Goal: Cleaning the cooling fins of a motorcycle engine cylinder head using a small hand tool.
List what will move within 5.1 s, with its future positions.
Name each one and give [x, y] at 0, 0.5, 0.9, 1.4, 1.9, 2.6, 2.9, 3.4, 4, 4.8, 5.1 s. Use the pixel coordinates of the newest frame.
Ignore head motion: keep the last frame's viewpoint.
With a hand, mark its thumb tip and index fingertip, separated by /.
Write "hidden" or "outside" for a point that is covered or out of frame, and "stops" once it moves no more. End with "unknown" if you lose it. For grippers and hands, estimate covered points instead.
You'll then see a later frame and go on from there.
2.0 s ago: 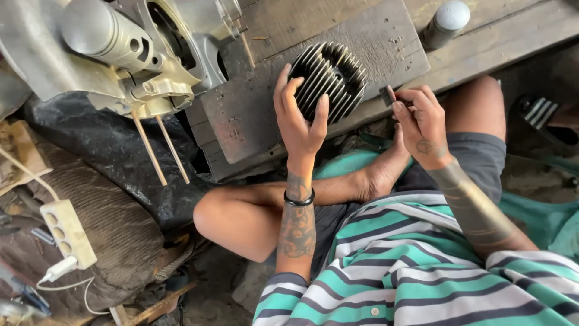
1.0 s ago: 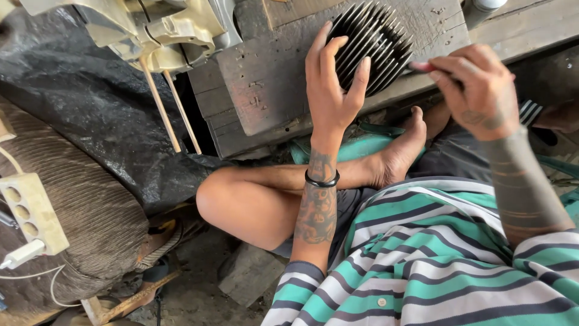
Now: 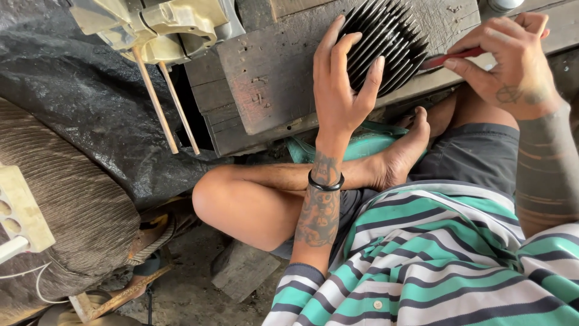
black finned cylinder head: [383, 47] [383, 46] [383, 46] [391, 39] [408, 35] [427, 37] [424, 34] [413, 31] [410, 35] stops
small red-handled wire brush: [454, 57] [428, 74] [408, 88] [443, 59] [428, 107] [440, 95] [448, 66] [434, 72] [433, 60] stops
left hand: [379, 62]/[361, 36] [379, 63]/[362, 35] [378, 61]/[361, 34] [382, 59]/[366, 32] [398, 61]/[375, 33] [431, 56]/[391, 42] [428, 51]/[388, 46] outside [428, 12]/outside stops
right hand: [443, 60]/[451, 56] [419, 77]/[431, 69] [406, 86]/[412, 77] [435, 58]/[441, 55] [431, 92]/[424, 78] [445, 92]/[444, 63] [453, 69]/[450, 41] [440, 73]/[442, 41] [435, 72]/[441, 37] stops

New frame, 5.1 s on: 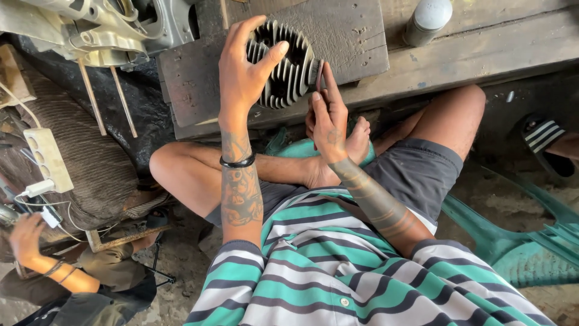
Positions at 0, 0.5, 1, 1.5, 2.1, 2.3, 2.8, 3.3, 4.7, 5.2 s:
small red-handled wire brush: [318, 81] [319, 83] [319, 90] [317, 92] [319, 91] [315, 93] [318, 93] [320, 91] [328, 86] [335, 77]
left hand: [281, 47]/[267, 18] [284, 49]/[271, 20] [288, 53]/[278, 24] [287, 52]/[276, 25] [281, 46]/[267, 21] [282, 46]/[269, 22] [285, 48]/[276, 24] [286, 48]/[275, 22] [308, 111]/[273, 43] [284, 101]/[269, 47]
right hand: [317, 94]/[328, 64] [317, 96]/[328, 65] [316, 104]/[326, 73] [314, 107]/[325, 76] [316, 103]/[325, 73] [313, 107]/[323, 75] [316, 107]/[324, 75] [317, 104]/[326, 73] [325, 88]/[334, 75] [336, 80]/[341, 68]

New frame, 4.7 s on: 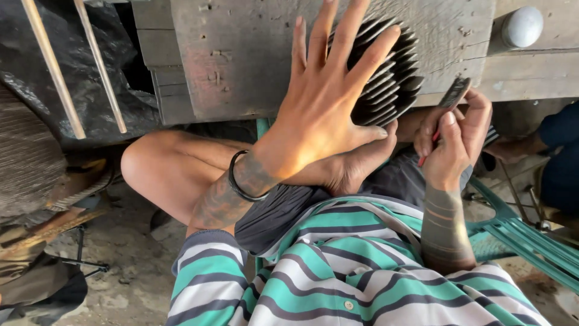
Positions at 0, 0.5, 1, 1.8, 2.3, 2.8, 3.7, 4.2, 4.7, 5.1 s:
black finned cylinder head: [373, 72] [366, 59] [368, 55] [374, 55] [373, 53] [374, 47] [376, 52] [370, 53] stops
small red-handled wire brush: [447, 107] [453, 95] [432, 105] [430, 105] [471, 88] [451, 27] [453, 30] [435, 107] [405, 108] [413, 104]
left hand: [393, 125]/[397, 32] [368, 108]/[394, 40] [365, 115]/[371, 7] [349, 107]/[360, 21] [352, 111]/[361, 22] [357, 108]/[362, 21] [356, 116]/[362, 21] [350, 113]/[359, 22] [350, 111]/[360, 28] [354, 110]/[360, 27]
right hand: [449, 112]/[452, 93] [456, 101]/[468, 86] [440, 111]/[438, 99] [418, 98]/[407, 103] [478, 89]/[483, 77] [459, 32]/[460, 15] [459, 32]/[459, 25] [444, 108]/[449, 103] [415, 107]/[418, 99] [425, 104]/[428, 96]

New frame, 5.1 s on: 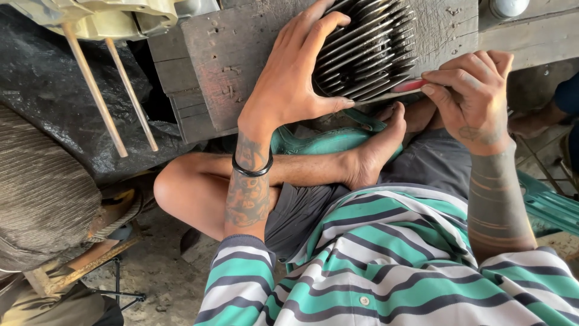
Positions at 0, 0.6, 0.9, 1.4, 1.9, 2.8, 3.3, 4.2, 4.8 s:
small red-handled wire brush: [412, 86] [416, 84] [409, 87] [379, 101] [367, 113] [379, 115] [373, 119] [369, 121] [367, 121]
left hand: [355, 100]/[348, 23] [355, 102]/[347, 23] [355, 103]/[348, 25] [355, 101]/[346, 23] [362, 100]/[344, 25] [365, 91]/[323, 51] [362, 92]/[323, 51] stops
right hand: [423, 83]/[425, 76] [425, 83]/[428, 76] [417, 83]/[421, 78] [388, 90]/[394, 94] [377, 114]/[379, 113] [378, 109]/[382, 109] [374, 117]/[375, 123] [373, 114]/[370, 124] [372, 116]/[367, 119]

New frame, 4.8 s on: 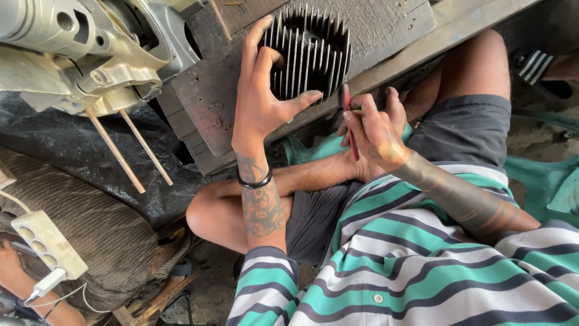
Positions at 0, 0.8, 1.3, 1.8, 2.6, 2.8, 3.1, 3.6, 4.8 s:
small red-handled wire brush: [348, 116] [351, 113] [352, 107] [351, 107] [350, 109] [351, 101] [349, 100] [350, 109] [356, 111]
right hand: [349, 110]/[349, 114] [351, 103]/[352, 121] [351, 102]/[352, 103] [350, 104]/[353, 109] [349, 103]/[351, 115] [351, 99]/[353, 97] [347, 97]/[357, 107] [348, 101]/[352, 112] [356, 103]/[356, 112]

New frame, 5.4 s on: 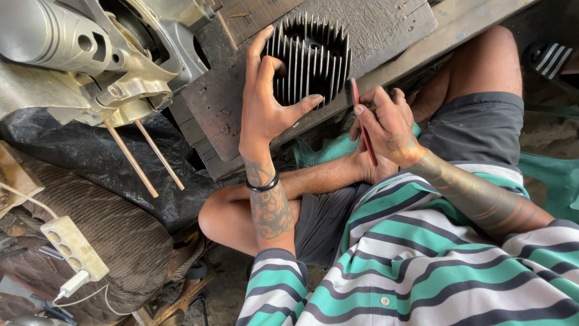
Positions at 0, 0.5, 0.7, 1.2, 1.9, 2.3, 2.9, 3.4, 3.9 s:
small red-handled wire brush: [359, 111] [362, 108] [359, 111] [357, 113] [356, 111] [356, 111] [361, 108] [357, 106] [365, 100]

